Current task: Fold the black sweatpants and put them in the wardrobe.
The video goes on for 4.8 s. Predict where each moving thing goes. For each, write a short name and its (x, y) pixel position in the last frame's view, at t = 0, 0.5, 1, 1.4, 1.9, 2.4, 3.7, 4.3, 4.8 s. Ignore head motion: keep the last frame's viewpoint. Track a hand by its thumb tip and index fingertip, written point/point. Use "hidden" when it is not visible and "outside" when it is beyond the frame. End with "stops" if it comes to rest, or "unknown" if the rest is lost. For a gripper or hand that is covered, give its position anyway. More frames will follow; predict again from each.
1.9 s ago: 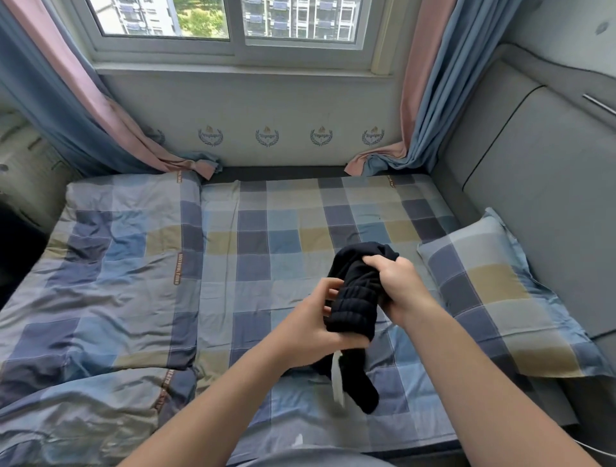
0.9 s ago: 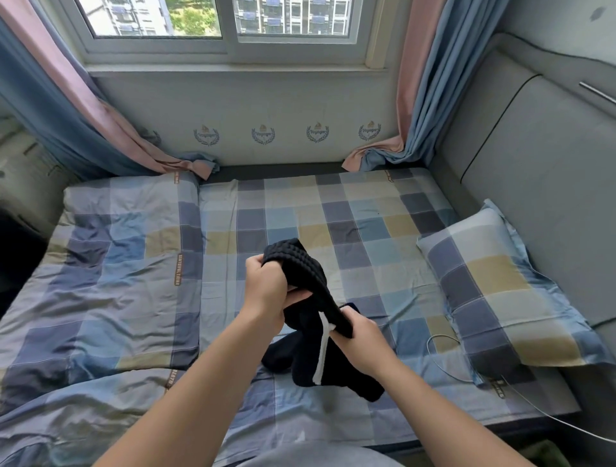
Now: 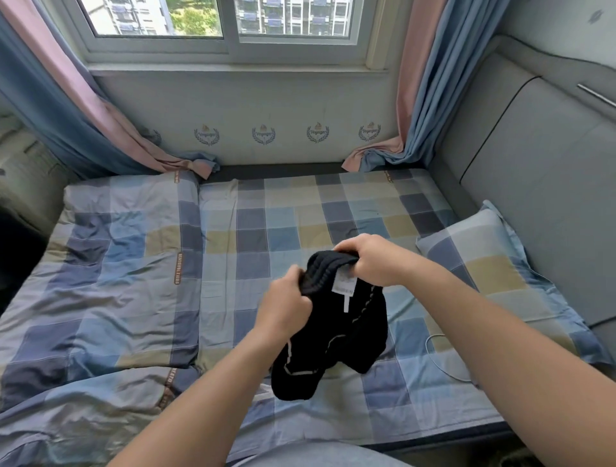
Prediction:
black sweatpants: (329, 323) (306, 325) (308, 329) (294, 278) (296, 146) (301, 5) outside hidden hidden
left hand: (295, 297)/(305, 287) (221, 298)/(233, 290) (214, 310)/(225, 301) (224, 231)/(212, 216) outside outside unknown
right hand: (353, 263)/(329, 264) (402, 289)/(386, 287) (393, 283)/(386, 279) (383, 221)/(383, 203) outside outside outside unknown

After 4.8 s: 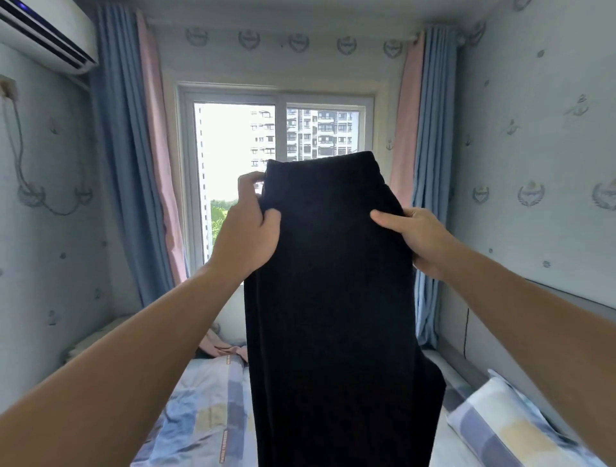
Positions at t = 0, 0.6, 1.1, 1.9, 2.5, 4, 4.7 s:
black sweatpants: (335, 332) (264, 368) (225, 431) outside outside outside outside
left hand: (267, 213)/(270, 180) (216, 307)/(215, 283) (195, 400)/(197, 388) (216, 462)/(213, 452) outside outside outside
right hand: (371, 216)/(368, 217) (284, 302)/(284, 303) (238, 389)/(239, 391) (237, 453)/(243, 445) outside outside outside

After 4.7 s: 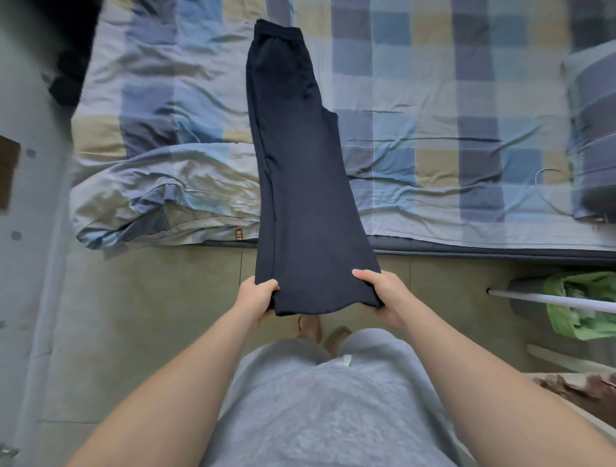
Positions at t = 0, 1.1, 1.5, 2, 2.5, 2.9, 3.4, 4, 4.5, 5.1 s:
black sweatpants: (303, 183) (280, 331) (274, 239) (270, 150) (286, 147) (291, 153) (291, 153) (289, 158) (290, 169) (291, 172)
left hand: (276, 289)/(277, 282) (220, 419)/(223, 412) (229, 277)/(231, 274) (244, 129)/(243, 126) (271, 87)/(273, 85) (277, 102)/(279, 117) (263, 187)/(263, 188) (256, 213)/(249, 217) (259, 228)/(257, 230) (250, 208)/(245, 213)
right hand: (352, 274)/(350, 273) (331, 416)/(333, 405) (337, 280)/(338, 284) (333, 135)/(332, 140) (330, 97)/(330, 96) (331, 106)/(325, 123) (326, 190)/(324, 201) (305, 224)/(311, 224) (318, 234)/(319, 235) (330, 214)/(329, 218)

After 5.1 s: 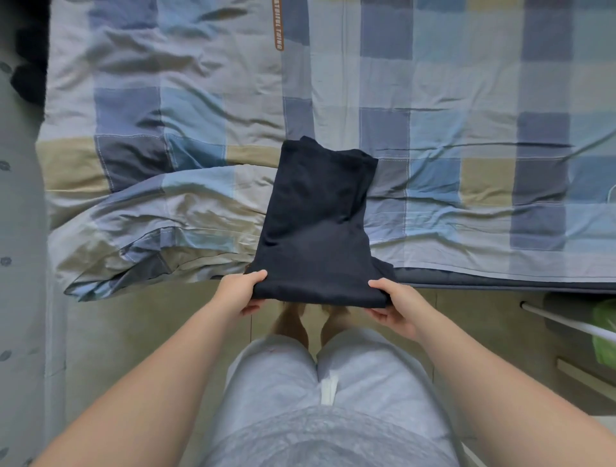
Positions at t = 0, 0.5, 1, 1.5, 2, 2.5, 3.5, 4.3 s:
black sweatpants: (318, 231) (329, 184) (330, 175) (328, 176) (326, 179) (321, 229) outside outside
left hand: (267, 273)/(262, 281) (288, 154)/(295, 153) (320, 181)/(316, 158) (314, 162)/(282, 140) (316, 169)/(302, 153) (314, 201)/(307, 209) outside/(506, 436) outside
right hand: (368, 285)/(365, 284) (381, 172)/(380, 174) (345, 192)/(354, 172) (366, 185)/(389, 180) (352, 184)/(355, 186) (356, 227)/(350, 235) outside outside

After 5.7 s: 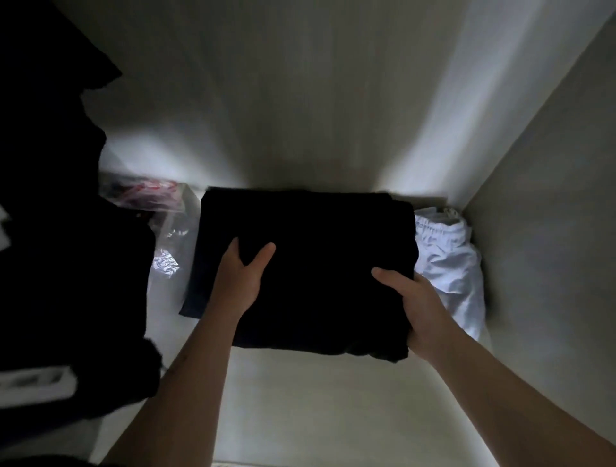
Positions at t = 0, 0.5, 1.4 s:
black sweatpants: (306, 272) (269, 253) (267, 253)
left hand: (273, 245)/(264, 234) (225, 221)/(206, 223) (273, 254)/(262, 232)
right hand: (371, 273)/(370, 264) (300, 239)/(303, 239) (286, 261)/(296, 227)

